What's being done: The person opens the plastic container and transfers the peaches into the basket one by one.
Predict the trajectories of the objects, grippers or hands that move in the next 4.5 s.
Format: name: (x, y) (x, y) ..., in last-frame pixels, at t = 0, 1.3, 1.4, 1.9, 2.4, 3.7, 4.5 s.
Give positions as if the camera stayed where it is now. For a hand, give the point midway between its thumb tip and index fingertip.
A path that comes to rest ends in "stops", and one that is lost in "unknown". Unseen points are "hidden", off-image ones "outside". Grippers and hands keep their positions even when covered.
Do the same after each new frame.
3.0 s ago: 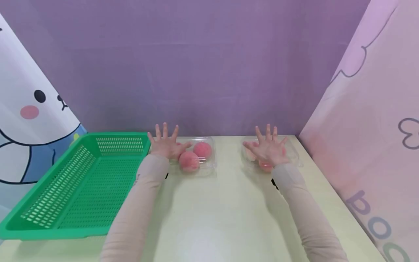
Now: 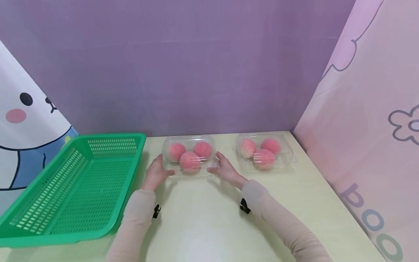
left hand: (166, 163) (177, 162) (177, 163) (174, 161) (174, 162) (181, 161) (206, 160)

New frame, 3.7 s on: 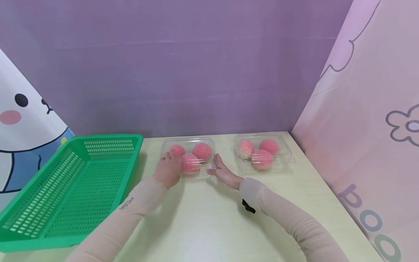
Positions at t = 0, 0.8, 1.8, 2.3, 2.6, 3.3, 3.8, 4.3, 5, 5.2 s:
left hand: (178, 162) (204, 161) (206, 160) (206, 158) (205, 157) (205, 158) (205, 158) (201, 155) (202, 149) (196, 148)

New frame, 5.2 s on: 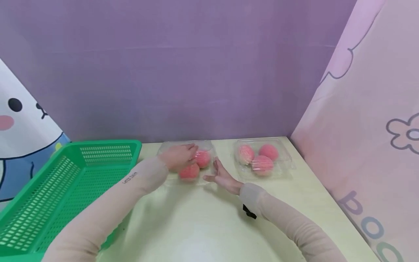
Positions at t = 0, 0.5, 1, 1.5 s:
left hand: (196, 155) (179, 150) (166, 141) (164, 125)

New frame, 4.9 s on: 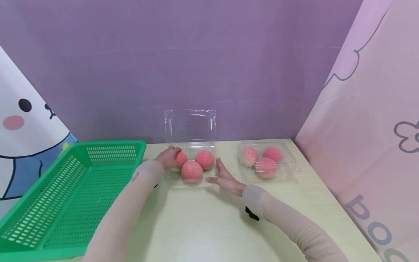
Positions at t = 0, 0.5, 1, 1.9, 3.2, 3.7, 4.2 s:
pink peach: (178, 161) (180, 161) (181, 162) (181, 160) (181, 148) (179, 142) (166, 139)
left hand: (180, 158) (184, 161) (186, 163) (185, 161) (185, 150) (183, 144) (170, 140)

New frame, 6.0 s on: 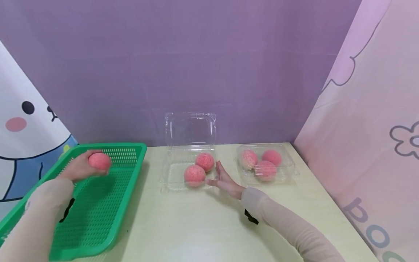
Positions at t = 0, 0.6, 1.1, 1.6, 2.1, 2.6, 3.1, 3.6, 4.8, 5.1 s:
pink peach: (99, 163) (93, 170) (94, 173) (100, 173) (101, 172) (99, 173) stops
left hand: (104, 162) (95, 169) (96, 173) (101, 172) (101, 172) (100, 172) (99, 169) (97, 162) (154, 150) (177, 161)

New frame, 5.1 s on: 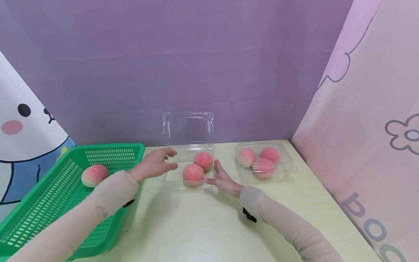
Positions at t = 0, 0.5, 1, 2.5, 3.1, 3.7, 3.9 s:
pink peach: (193, 175) (193, 175) (194, 175) (192, 173) (191, 171) (189, 165) (187, 164)
left hand: (175, 160) (190, 163) (194, 165) (196, 172) (195, 172) (192, 164) (191, 163)

